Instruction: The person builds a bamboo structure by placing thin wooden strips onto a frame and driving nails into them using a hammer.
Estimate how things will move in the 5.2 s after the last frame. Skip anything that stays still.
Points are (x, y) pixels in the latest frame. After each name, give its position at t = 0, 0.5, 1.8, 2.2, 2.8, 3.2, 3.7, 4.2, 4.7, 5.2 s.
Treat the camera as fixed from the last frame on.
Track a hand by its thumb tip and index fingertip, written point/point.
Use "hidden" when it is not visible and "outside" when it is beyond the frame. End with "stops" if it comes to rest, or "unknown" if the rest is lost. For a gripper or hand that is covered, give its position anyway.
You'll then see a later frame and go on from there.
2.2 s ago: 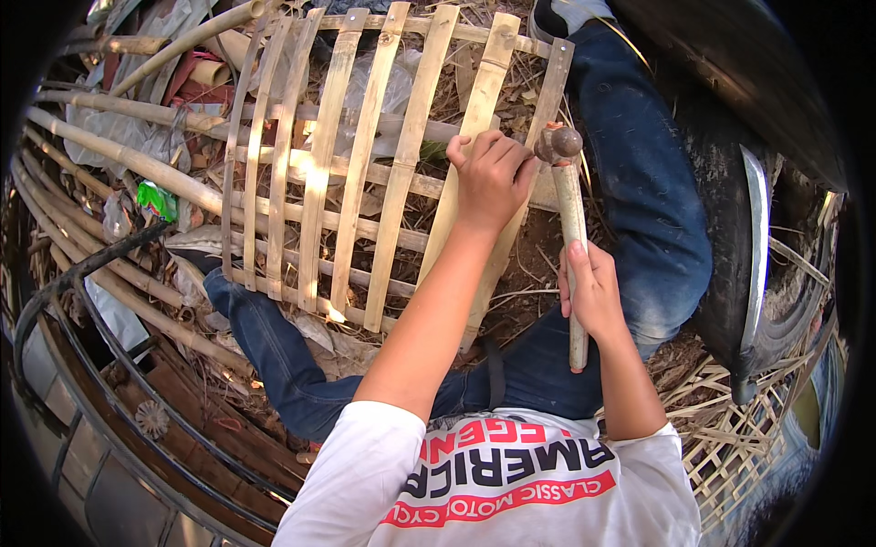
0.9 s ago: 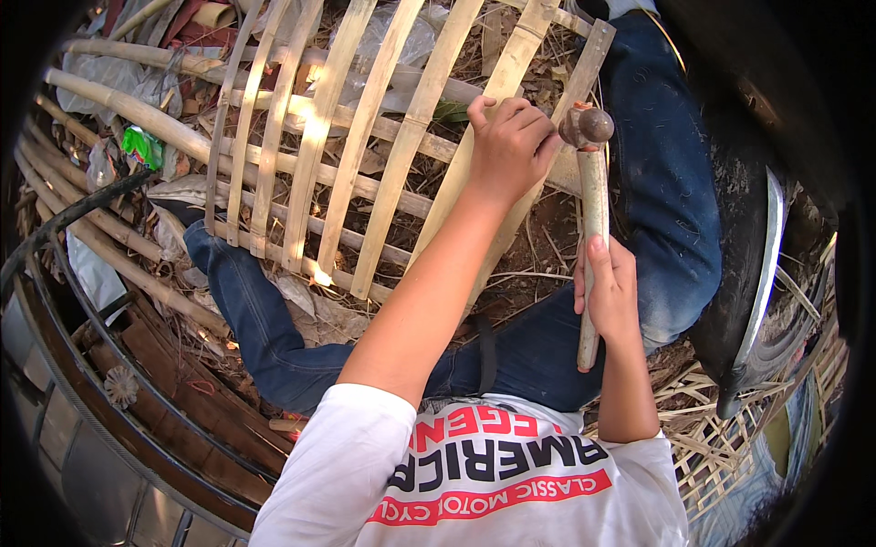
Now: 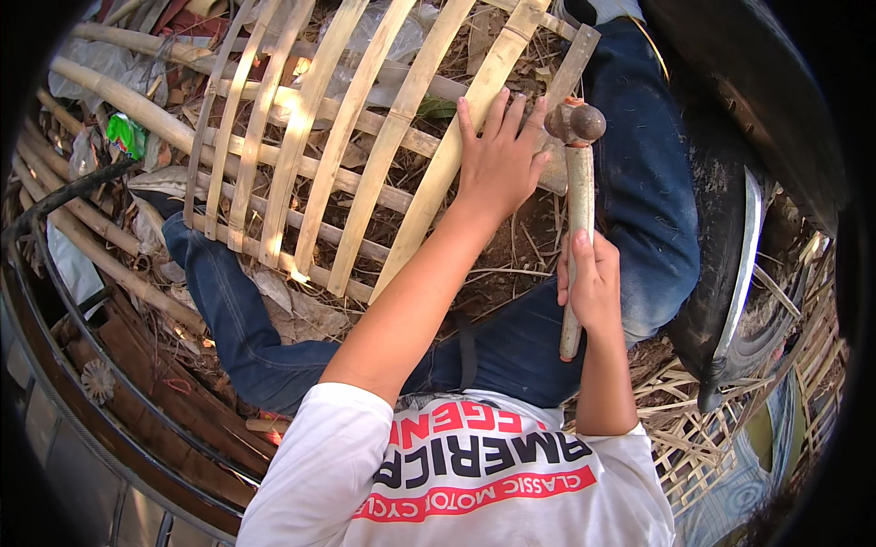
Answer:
ball-peen hammer with wooden handle: (580, 205) (582, 202) (583, 209) (591, 198) (586, 199) (593, 205) (614, 204) (648, 230) (629, 223) (590, 203)
left hand: (546, 154)/(538, 105) (547, 149)/(538, 106) (547, 149)/(535, 107) (547, 144)/(536, 111) (549, 141)/(540, 102) (548, 144)/(537, 106) (549, 145)/(544, 95) (540, 139)/(561, 104) (541, 139)/(555, 110) (542, 136)/(545, 111)
right hand: (578, 224)/(565, 260) (578, 215)/(567, 254) (584, 224)/(573, 264) (583, 220)/(570, 258) (581, 218)/(568, 257) (585, 222)/(572, 261) (613, 228)/(589, 257) (626, 267)/(631, 265) (614, 248)/(614, 254) (587, 214)/(580, 240)

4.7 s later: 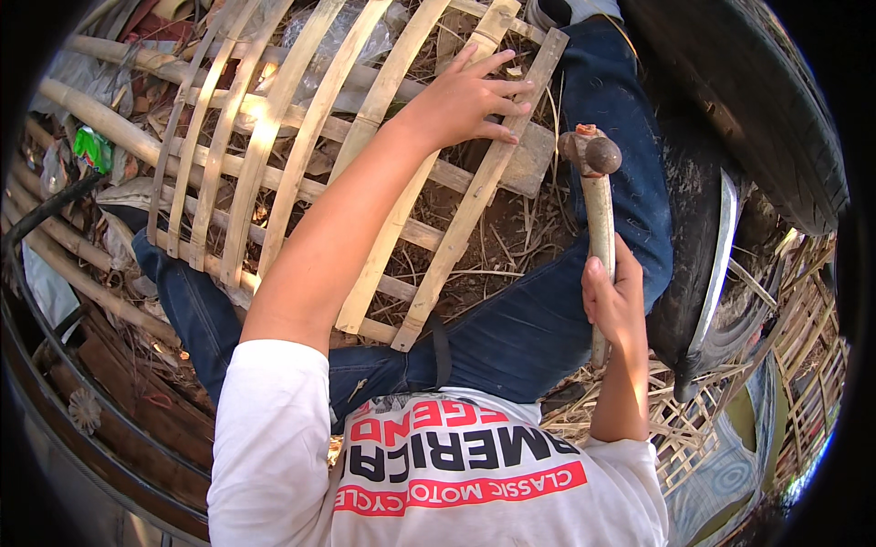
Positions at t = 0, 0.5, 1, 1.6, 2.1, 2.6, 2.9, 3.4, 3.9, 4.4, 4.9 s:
ball-peen hammer with wooden handle: (600, 226) (560, 207) (559, 205) (599, 228) (566, 200) (569, 200) (568, 204) (563, 196) (567, 188) (564, 184) (559, 193)
left hand: (509, 140)/(524, 110) (510, 137)/(514, 111) (512, 136)/(507, 114) (514, 137)/(530, 111) (512, 128)/(522, 110) (520, 133)/(532, 109) (525, 132)/(531, 109) (527, 131)/(525, 108) (527, 128)/(530, 100) (525, 125)/(519, 108) (523, 123)/(517, 109)
right hand: (584, 252)/(585, 256) (557, 218)/(550, 244) (561, 218)/(551, 242) (579, 257)/(582, 258) (557, 211)/(557, 239) (555, 207)/(556, 234) (560, 208)/(557, 239) (558, 212)/(560, 237) (568, 202)/(562, 233) (555, 198)/(561, 227) (550, 204)/(556, 233)

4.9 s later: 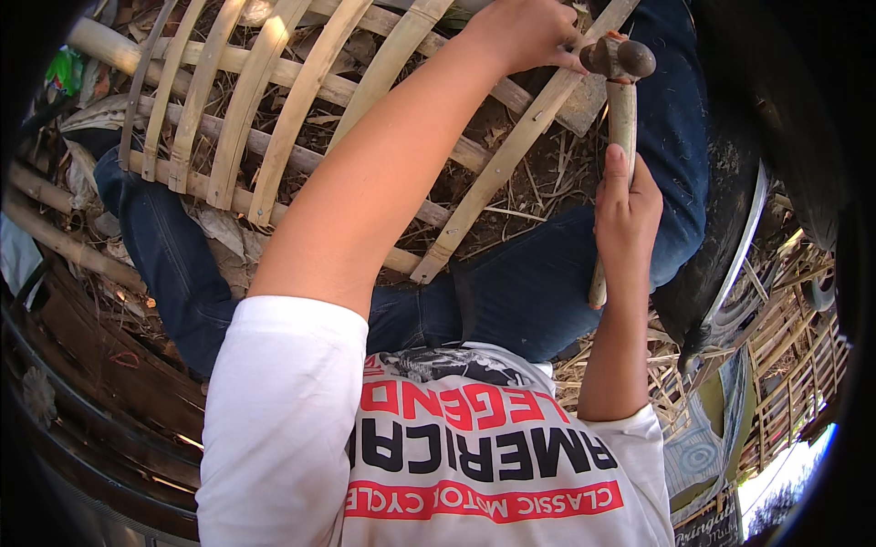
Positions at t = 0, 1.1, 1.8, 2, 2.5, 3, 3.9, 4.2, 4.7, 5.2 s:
ball-peen hammer with wooden handle: (621, 139) (617, 141) (598, 91) (606, 115) (640, 163) (578, 186) (661, 170) (596, 135) (664, 165) (631, 167)
left hand: (585, 62)/(580, 47) (517, 52)/(577, 48) (541, 98)/(564, 42) (533, 124)/(533, 68) (557, 115)/(550, 54) (498, 172)/(482, 134) (495, 162)/(479, 142) (498, 161)/(484, 142) (505, 156)/(486, 139) (510, 153)/(488, 139)
right hand: (615, 149)/(608, 181) (613, 143)/(592, 157) (581, 84)/(591, 90) (596, 113)/(584, 121) (638, 168)/(616, 188) (576, 185)/(568, 207) (648, 173)/(634, 201) (590, 138)/(593, 161) (649, 167)/(636, 189) (625, 171)/(619, 195)

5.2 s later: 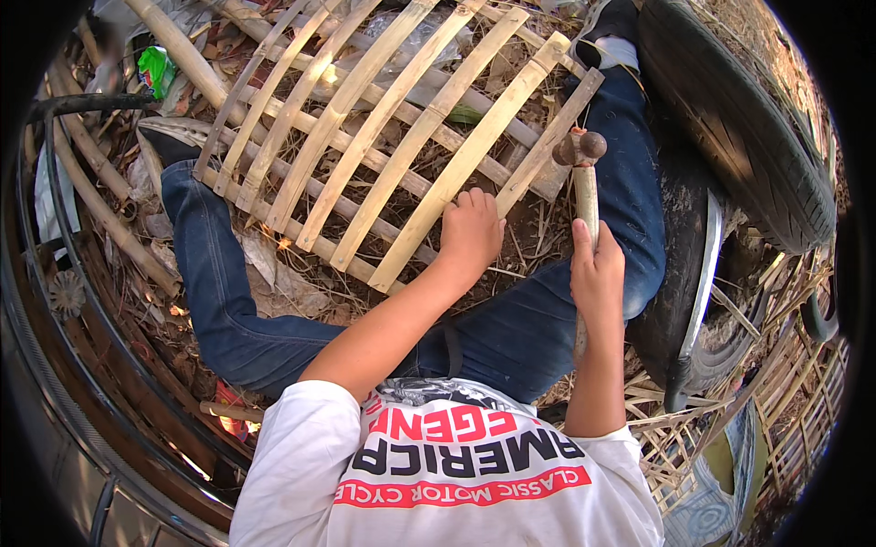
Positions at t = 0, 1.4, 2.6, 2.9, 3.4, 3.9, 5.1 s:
ball-peen hammer with wooden handle: (586, 216) (586, 323) (504, 367) stops
left hand: (499, 222)/(481, 211) (491, 197)/(478, 175) (484, 128)/(503, 112) (495, 127)/(506, 116) (492, 136)/(509, 117) (495, 135)/(513, 118) (456, 104)/(476, 78)
right hand: (578, 217)/(579, 240) (581, 338)/(591, 348) (531, 263)/(549, 250) (502, 180)/(517, 176) (510, 171)/(515, 169) (508, 177)/(516, 174) (519, 171)/(535, 159)

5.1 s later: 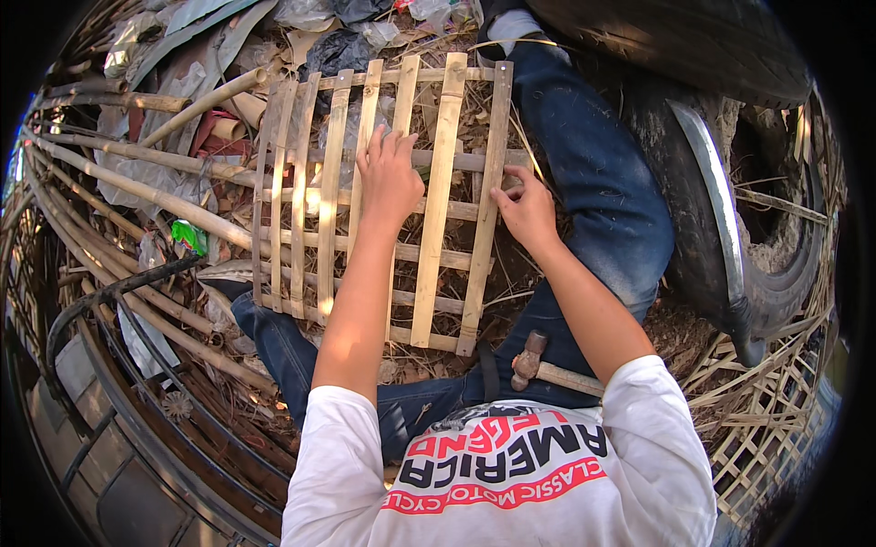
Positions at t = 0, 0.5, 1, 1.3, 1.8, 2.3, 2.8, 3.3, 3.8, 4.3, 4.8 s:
left hand: (413, 169)/(416, 138) (419, 164)/(418, 154) (415, 158)/(426, 142) (418, 159)/(427, 140) (420, 168)/(419, 150) (417, 171)/(421, 146) (387, 190)/(364, 155) (355, 258)/(321, 237) (356, 282)/(324, 260) (361, 279)/(327, 256) (358, 287)/(325, 265)
right hand: (496, 195)/(508, 175) (495, 195)/(504, 174) (496, 200)/(504, 177) (496, 199)/(505, 177) (495, 200)/(505, 178) (495, 199)/(505, 178) (581, 222)/(593, 195) (656, 323)/(659, 311) (633, 316)/(640, 299) (622, 312)/(630, 298) (627, 311)/(631, 300)

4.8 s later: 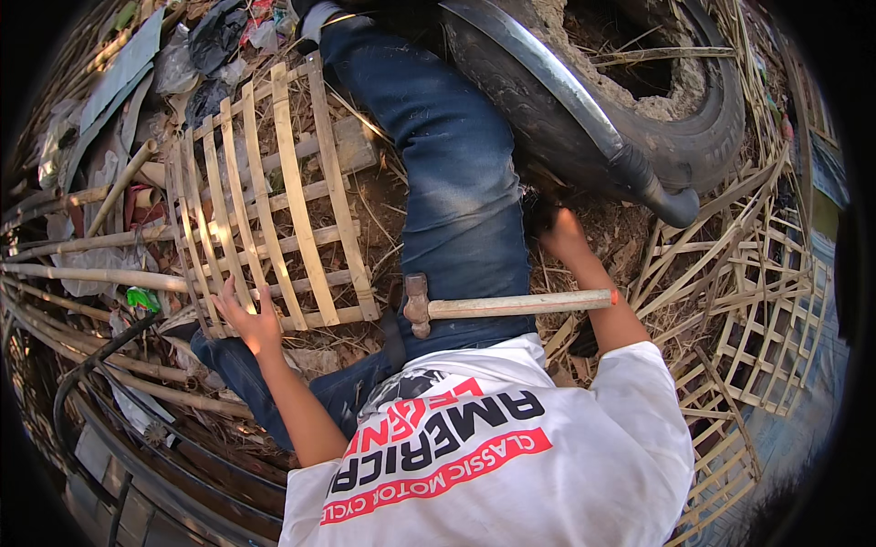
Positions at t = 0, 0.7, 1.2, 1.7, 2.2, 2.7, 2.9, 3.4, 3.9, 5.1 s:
ball-peen hammer with wooden handle: (495, 305) (495, 305) (495, 305) (495, 305) (495, 305) (499, 310) (497, 317) (487, 329) (484, 329) (406, 177)
small metal nail: hidden (559, 242) (416, 262) (277, 284) (289, 272) (312, 146) (326, 136) (333, 137) (331, 138) (340, 137)
left hand: (264, 287)/(232, 276) (311, 275)/(284, 252) (304, 306)/(286, 293) (279, 312)/(270, 283) (283, 289)/(278, 279) (311, 152)/(312, 149) (325, 141)/(325, 137) (335, 142)/(329, 139) (334, 143)/(328, 139) (342, 140)/(337, 141)
right hand: (542, 229)/(543, 217) (555, 228)/(569, 185) (280, 290)/(287, 241) (274, 293)/(280, 245) (290, 294)/(303, 248) (489, 331)/(498, 298) (486, 329)/(495, 301) (483, 326)/(490, 304) (480, 326)/(487, 303) (358, 172)/(370, 197)

